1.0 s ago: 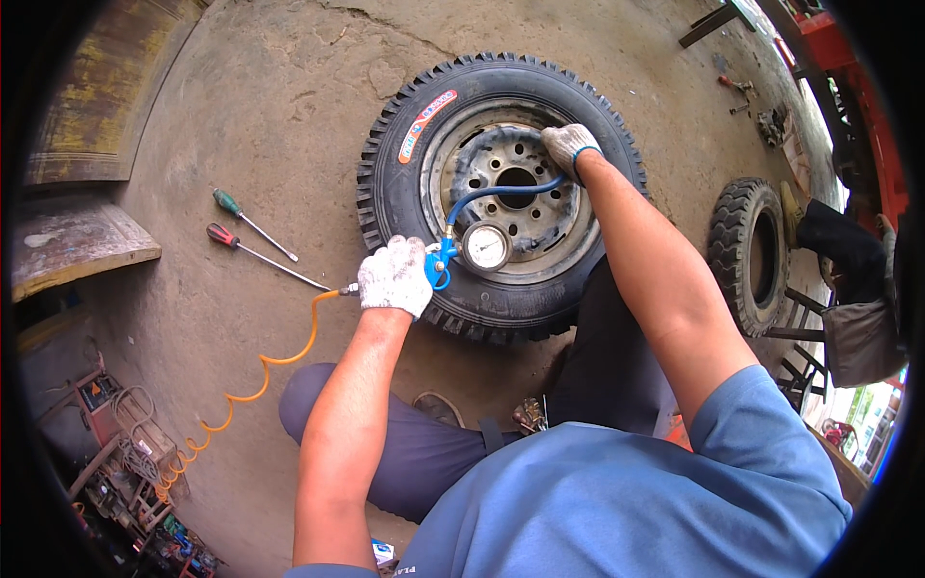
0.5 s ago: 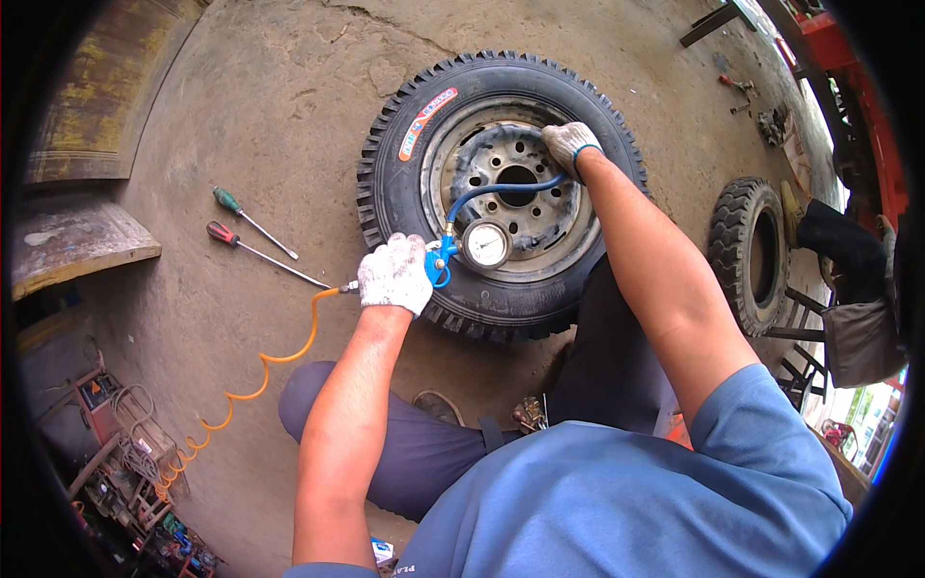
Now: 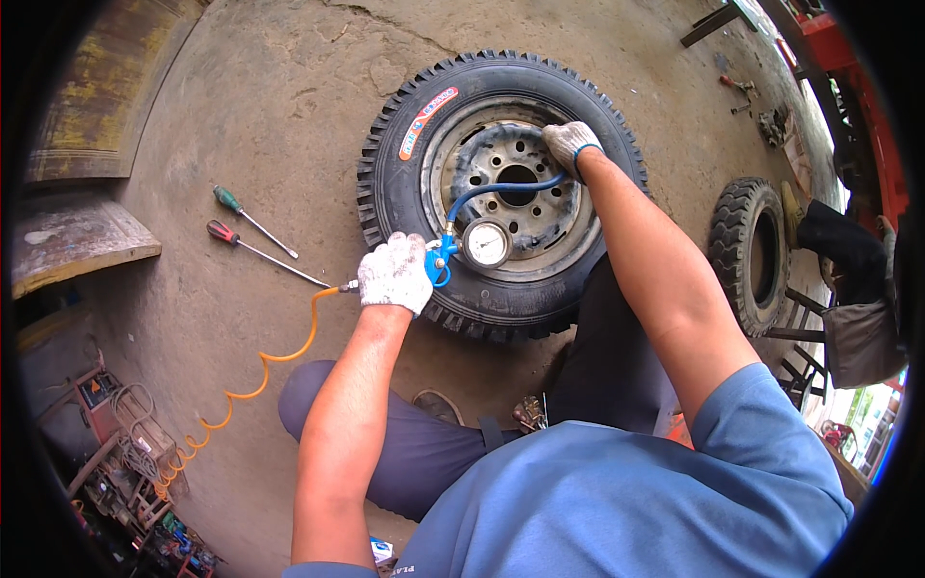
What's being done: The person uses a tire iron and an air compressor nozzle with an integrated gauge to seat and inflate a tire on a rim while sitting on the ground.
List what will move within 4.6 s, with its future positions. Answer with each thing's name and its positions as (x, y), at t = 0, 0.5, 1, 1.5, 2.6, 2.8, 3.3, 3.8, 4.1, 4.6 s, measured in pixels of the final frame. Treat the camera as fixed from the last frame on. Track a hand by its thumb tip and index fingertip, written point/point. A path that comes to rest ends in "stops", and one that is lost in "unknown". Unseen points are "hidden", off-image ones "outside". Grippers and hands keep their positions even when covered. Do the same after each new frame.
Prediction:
blue tire inflator with gauge and hose: (449, 247) (448, 246) (443, 247) (427, 242) (303, 381) (301, 367) stops
left hand: (424, 257)/(411, 248) (418, 255)/(410, 241) (414, 256)/(404, 246) (402, 259)/(395, 240) (318, 403)/(297, 401) (285, 365)/(273, 364) (557, 187)/(556, 160) (535, 151)/(527, 136) (538, 134)/(528, 127) (547, 136)/(544, 131)
right hand: (554, 141)/(548, 146) (553, 139)/(548, 144) (539, 137)/(543, 144) (509, 116)/(507, 126) (555, 181)/(552, 165) (548, 179)/(544, 164) (577, 171)/(563, 163) (605, 140)/(614, 125) (598, 129)/(611, 118) (604, 129)/(614, 120)

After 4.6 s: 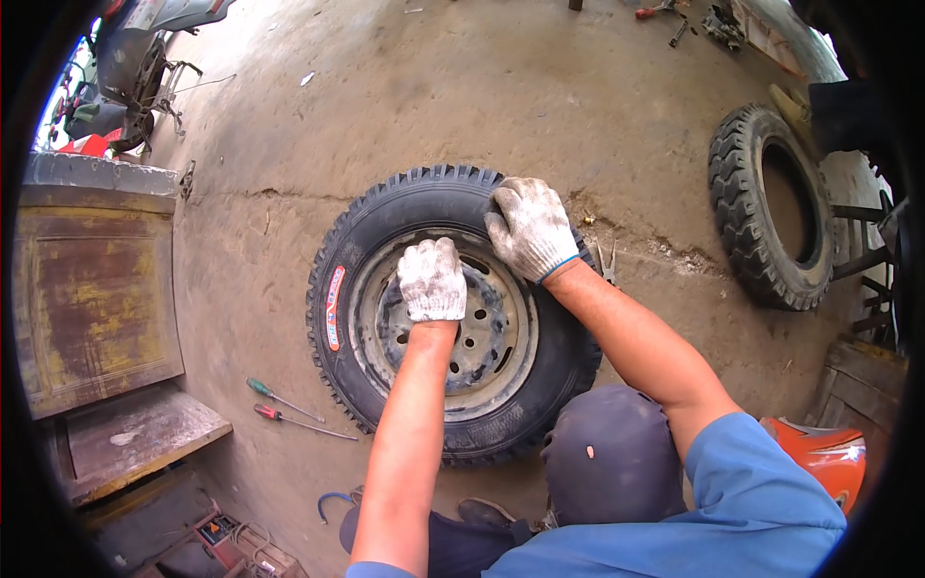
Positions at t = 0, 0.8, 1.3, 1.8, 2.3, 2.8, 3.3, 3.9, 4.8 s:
left hand: (453, 251)/(447, 249) (453, 255)/(444, 249) (450, 257)/(436, 253) (447, 257)/(442, 252) (450, 262)/(447, 249) (439, 268)/(421, 259) (422, 263)/(407, 254) (428, 252)/(413, 241) (436, 249)/(420, 241)

